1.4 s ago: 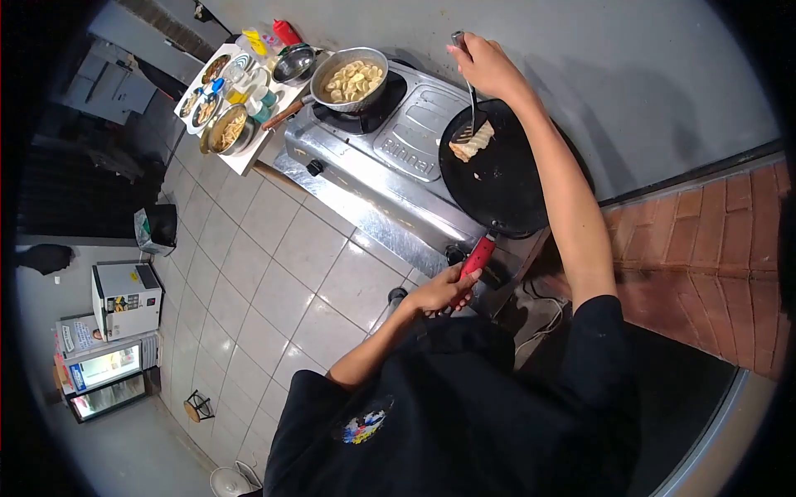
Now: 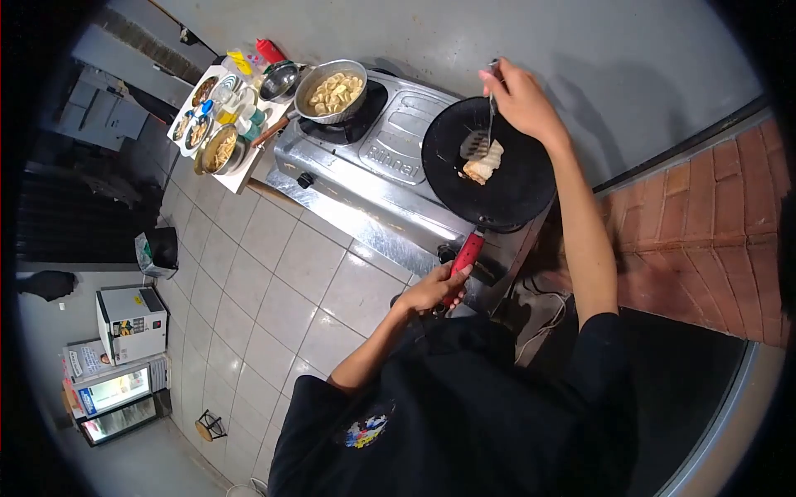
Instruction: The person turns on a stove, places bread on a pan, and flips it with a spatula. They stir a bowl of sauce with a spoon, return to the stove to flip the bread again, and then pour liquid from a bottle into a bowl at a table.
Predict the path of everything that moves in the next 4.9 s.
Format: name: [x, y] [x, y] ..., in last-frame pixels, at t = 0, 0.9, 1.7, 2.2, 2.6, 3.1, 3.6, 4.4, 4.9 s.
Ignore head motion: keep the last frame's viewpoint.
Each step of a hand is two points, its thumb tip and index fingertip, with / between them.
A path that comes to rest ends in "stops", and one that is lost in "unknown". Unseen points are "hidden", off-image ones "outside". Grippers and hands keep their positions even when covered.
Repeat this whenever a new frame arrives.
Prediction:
metal slotted spatula: [488, 124] [551, 188] [564, 211] [529, 182] [373, 167] [319, 165] [364, 158] [385, 141] [387, 142]
left hand: [471, 267]/[466, 279] [468, 270]/[467, 286] [466, 274]/[464, 275] [442, 270]/[445, 264] [341, 242]/[353, 236] [256, 240]/[269, 238] [249, 197]/[261, 196] [253, 124]/[256, 120] [248, 128]/[249, 122]
right hand: [481, 76]/[495, 86] [598, 188]/[592, 185] [615, 220]/[609, 216] [598, 189]/[592, 185] [447, 157]/[435, 149] [350, 204]/[345, 204] [366, 209]/[363, 203] [365, 191]/[359, 183] [367, 187]/[372, 177]

